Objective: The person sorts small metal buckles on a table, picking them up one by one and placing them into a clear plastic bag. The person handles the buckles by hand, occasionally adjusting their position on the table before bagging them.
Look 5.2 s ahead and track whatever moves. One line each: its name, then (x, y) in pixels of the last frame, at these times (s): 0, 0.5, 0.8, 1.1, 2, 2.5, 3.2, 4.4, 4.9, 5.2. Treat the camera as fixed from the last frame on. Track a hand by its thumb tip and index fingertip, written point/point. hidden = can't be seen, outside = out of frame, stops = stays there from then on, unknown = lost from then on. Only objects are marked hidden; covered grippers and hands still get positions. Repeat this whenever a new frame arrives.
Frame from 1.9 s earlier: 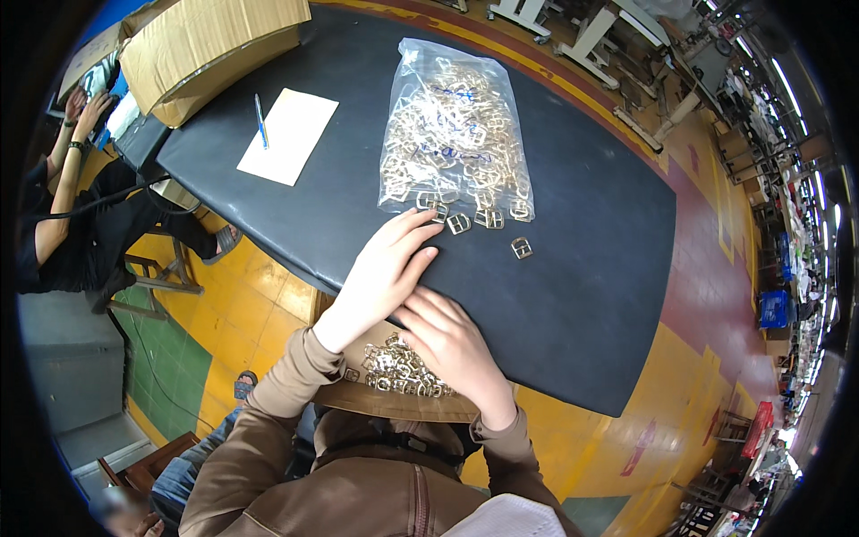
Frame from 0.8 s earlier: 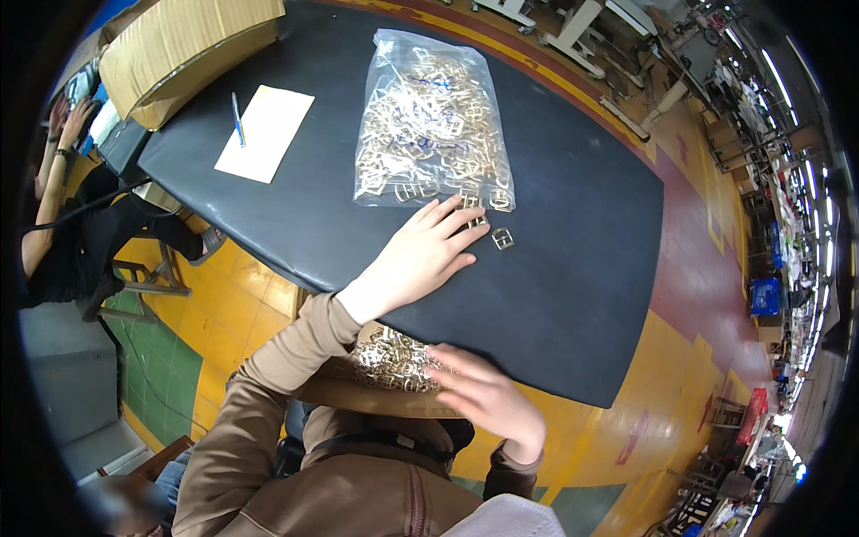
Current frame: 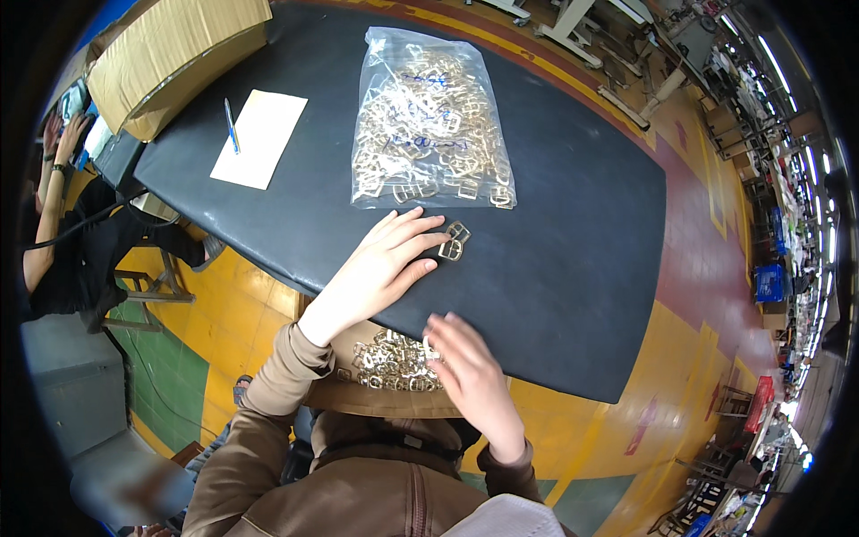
gold metal buckle: (451, 250) (434, 243) hidden hidden hidden hidden hidden hidden hidden hidden
gold metal buckle: hidden hidden hidden (450, 230) (448, 327) hidden hidden hidden hidden hidden
gold metal buckle: hidden hidden hidden hidden (420, 232) (433, 264) hidden hidden hidden hidden
gold metal buckle: hidden hidden hidden hidden (377, 192) (400, 218) hidden hidden hidden hidden
gold metal buckle: hidden hidden hidden hidden hidden hidden hidden (471, 260) (503, 287) (506, 297)
gold metal buckle: hidden hidden hidden hidden hidden hidden hidden (469, 275) (483, 299) (495, 320)
gold metal buckle: hidden hidden hidden hidden hidden hidden hidden (445, 263) (487, 288) (474, 290)
left hand: (433, 266)/(445, 240) (419, 237)/(427, 195) (436, 246)/(444, 205) (438, 293)/(454, 250) (406, 262)/(414, 230) (405, 287)/(413, 261) (458, 209)/(473, 169) (428, 285)/(432, 275) (448, 324)/(469, 287) (445, 307)/(461, 280)
right hand: (432, 360)/(430, 331) (428, 279)/(433, 243) (425, 385)/(415, 355) (471, 312)/(473, 278) (453, 367)/(447, 344) (429, 274)/(432, 235) (442, 393)/(432, 371) (470, 278)/(472, 255) (476, 300)/(502, 270) (497, 318)/(521, 283)

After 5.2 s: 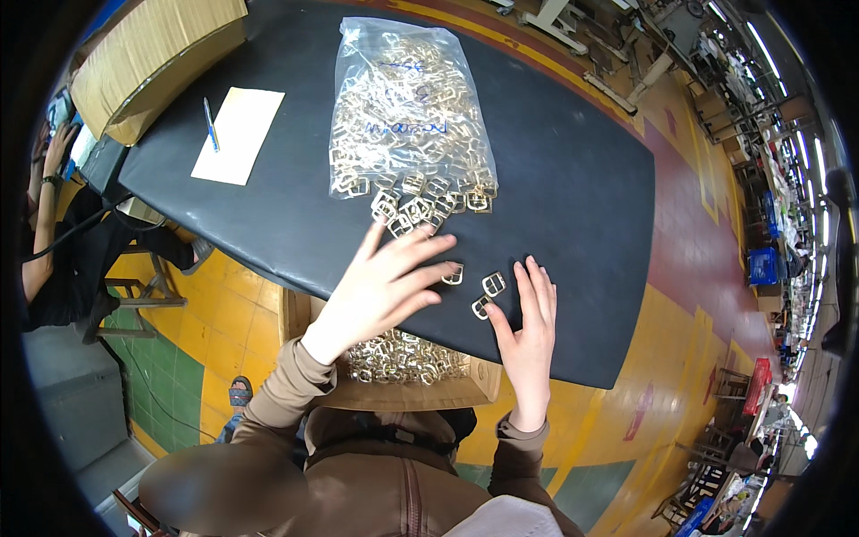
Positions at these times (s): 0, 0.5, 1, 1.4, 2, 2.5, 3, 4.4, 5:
gold metal buckle: hidden (410, 257) (460, 299) hidden hidden hidden hidden hidden hidden
gold metal buckle: hidden (420, 245) (402, 262) (402, 272) hidden hidden hidden hidden hidden
gold metal buckle: hidden hidden (386, 210) (386, 210) (386, 213) (395, 274) hidden hidden hidden
gold metal buckle: hidden hidden hidden hidden hidden (429, 222) (429, 222) (385, 243) (416, 251)
left hand: (429, 296)/(445, 267) (407, 283)/(413, 261) (397, 281)/(404, 271) (386, 277)/(399, 256) (383, 244)/(397, 218) (361, 261)/(379, 241) (402, 260)/(411, 225) (376, 257)/(395, 231) (375, 267)/(423, 233)
right hand: (484, 305)/(507, 269) (428, 356)/(411, 335) (453, 307)/(459, 281) (404, 366)/(388, 341) (405, 346)/(390, 326) (395, 287)/(393, 255) (433, 366)/(423, 346) (406, 278)/(399, 250) (435, 335)/(428, 310)

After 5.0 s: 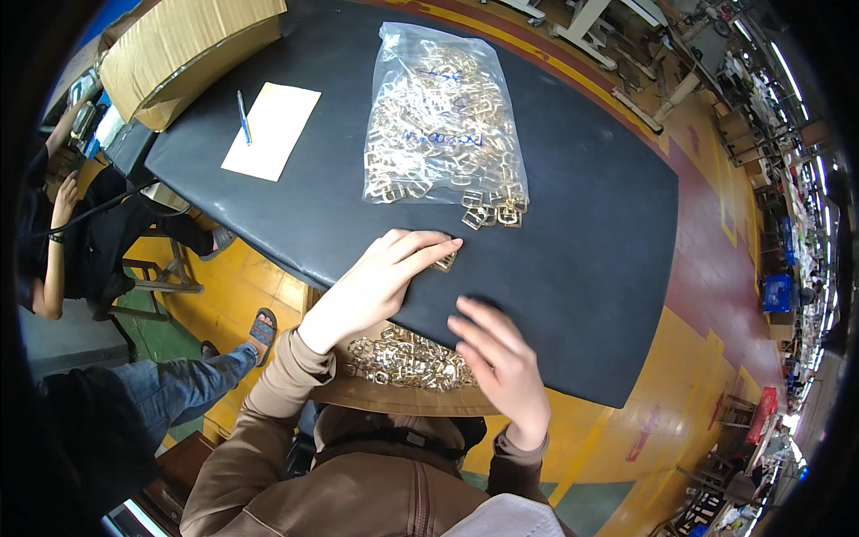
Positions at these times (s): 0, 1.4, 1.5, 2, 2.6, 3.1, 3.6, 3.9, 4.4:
gold metal buckle: hidden hidden hidden hidden hidden (457, 243) (459, 246) (432, 256) hidden
gold metal buckle: hidden hidden hidden hidden hidden (483, 267) (452, 331) hidden hidden
gold metal buckle: hidden hidden hidden hidden (512, 219) (490, 213) (490, 213) (490, 213) (479, 237)
left hand: (402, 272)/(453, 242) (466, 245)/(486, 219) (473, 252)/(489, 224) (392, 265)/(414, 255) (496, 264)/(514, 231) (440, 274)/(443, 266) (433, 264)/(456, 231) (430, 264)/(453, 211) (471, 247)/(499, 212)
right hand: (457, 344)/(452, 318) (424, 379)/(408, 356) (437, 392)/(425, 369) (414, 311)/(411, 277) (460, 383)/(454, 357) (480, 283)/(481, 255) (458, 352)/(445, 326) (460, 312)/(455, 281) (423, 395)/(408, 372)

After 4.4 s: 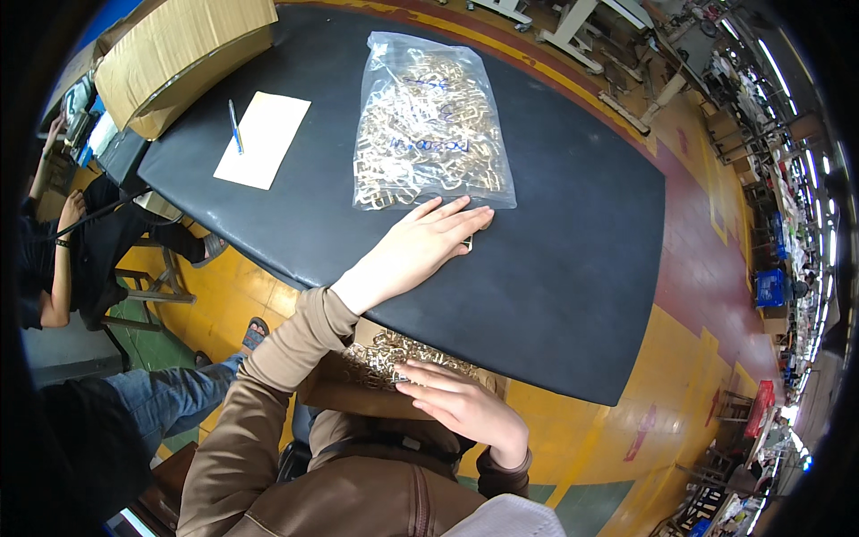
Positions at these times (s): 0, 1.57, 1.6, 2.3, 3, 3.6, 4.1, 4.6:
gold metal buckle: hidden (441, 288) (441, 287) (445, 317) hidden hidden hidden hidden
gold metal buckle: hidden (432, 265) (434, 259) (457, 252) (427, 249) hidden hidden hidden
gold metal buckle: hidden hidden hidden (386, 245) (389, 254) (401, 285) hidden hidden
gold metal buckle: hidden (365, 221) (365, 221) (369, 217) (370, 222) (387, 248) hidden hidden
gold metal buckle: hidden (382, 204) (382, 204) (382, 204) (382, 204) (382, 204) (382, 204) (387, 265)
left hand: (460, 252)/(486, 217) (400, 287)/(408, 273) (396, 285)/(405, 272) (380, 259)/(388, 235) (372, 261)/(382, 241) (375, 289)/(394, 282) (383, 268)/(397, 253) (380, 277)/(390, 237)
right hand: (417, 398)/(401, 376) (427, 296)/(435, 255) (431, 297)/(437, 261) (441, 332)/(435, 310) (413, 281)/(413, 250) (429, 321)/(424, 296) (414, 346)/(405, 327) (418, 333)/(416, 306)

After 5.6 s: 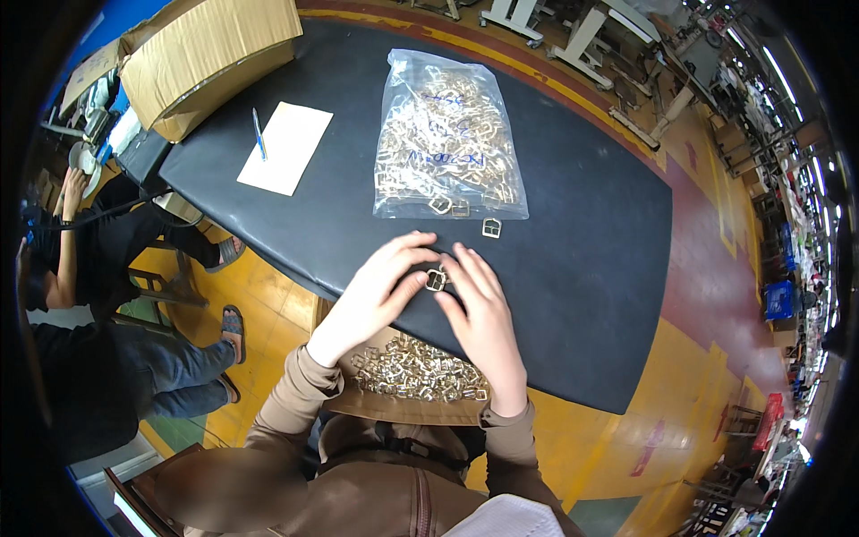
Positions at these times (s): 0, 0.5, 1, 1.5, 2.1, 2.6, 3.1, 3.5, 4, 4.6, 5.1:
gold metal buckle: (491, 228) (491, 228) (491, 228) (493, 228) (501, 247) hidden hidden hidden hidden hidden hidden
gold metal buckle: (459, 208) (460, 217) (414, 273) hidden hidden hidden hidden hidden hidden hidden hidden
gold metal buckle: hidden hidden hidden hidden hidden hidden hidden hidden hidden (497, 295) (497, 314)
gold metal buckle: hidden hidden hidden hidden hidden hidden hidden hidden (483, 254) (499, 262) (499, 262)
left hand: (424, 277)/(434, 259) (462, 256)/(464, 229) (406, 268)/(410, 262) (497, 242)/(510, 208) (437, 261)/(445, 251) (427, 259)/(437, 250) (461, 215)/(459, 173) (477, 206)/(468, 165) (451, 295)/(467, 249) (450, 293)/(462, 255) (441, 292)/(451, 265)
right hand: (441, 295)/(442, 267) (451, 378)/(439, 361) (419, 314)/(417, 285) (451, 398)/(440, 377) (492, 277)/(493, 249) (462, 323)/(467, 288) (450, 368)/(441, 344) (517, 336)/(515, 317) (506, 328)/(506, 307) (484, 309)/(486, 294) (490, 325)/(496, 300)

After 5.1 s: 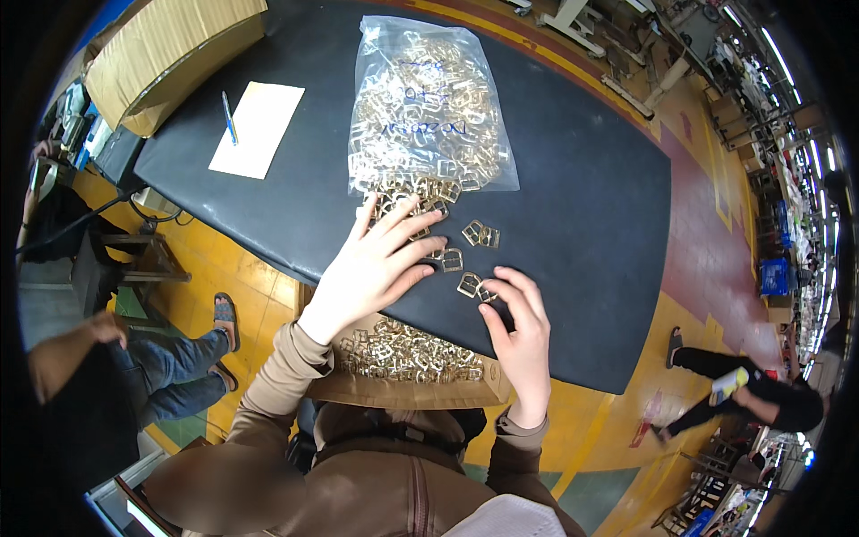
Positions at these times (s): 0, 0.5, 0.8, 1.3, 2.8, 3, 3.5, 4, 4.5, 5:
gold metal buckle: (468, 285) (450, 322) hidden hidden hidden hidden hidden hidden hidden hidden
gold metal buckle: hidden hidden hidden (418, 229) (417, 229) (433, 256) (431, 283) hidden hidden hidden
gold metal buckle: hidden hidden hidden hidden hidden (421, 237) (432, 254) (432, 256) hidden hidden
gold metal buckle: hidden hidden hidden hidden (375, 222) (375, 222) (375, 222) (375, 222) (380, 223) (418, 251)
left hand: (427, 271)/(437, 242) (423, 265)/(432, 244) (399, 248)/(421, 235) (388, 258)/(407, 242) (411, 257)/(424, 231) (414, 290)/(432, 277) (383, 276)/(422, 244) (399, 275)/(429, 248) (380, 254)/(386, 233) (403, 281)/(418, 255)
right hand: (480, 304)/(486, 278) (463, 350)/(446, 327) (441, 332)/(436, 302) (435, 361)/(420, 347) (440, 374)/(424, 353) (455, 343)/(449, 319) (431, 296)/(428, 277) (431, 349)/(425, 333) (411, 299)/(402, 277) (439, 329)/(436, 299)

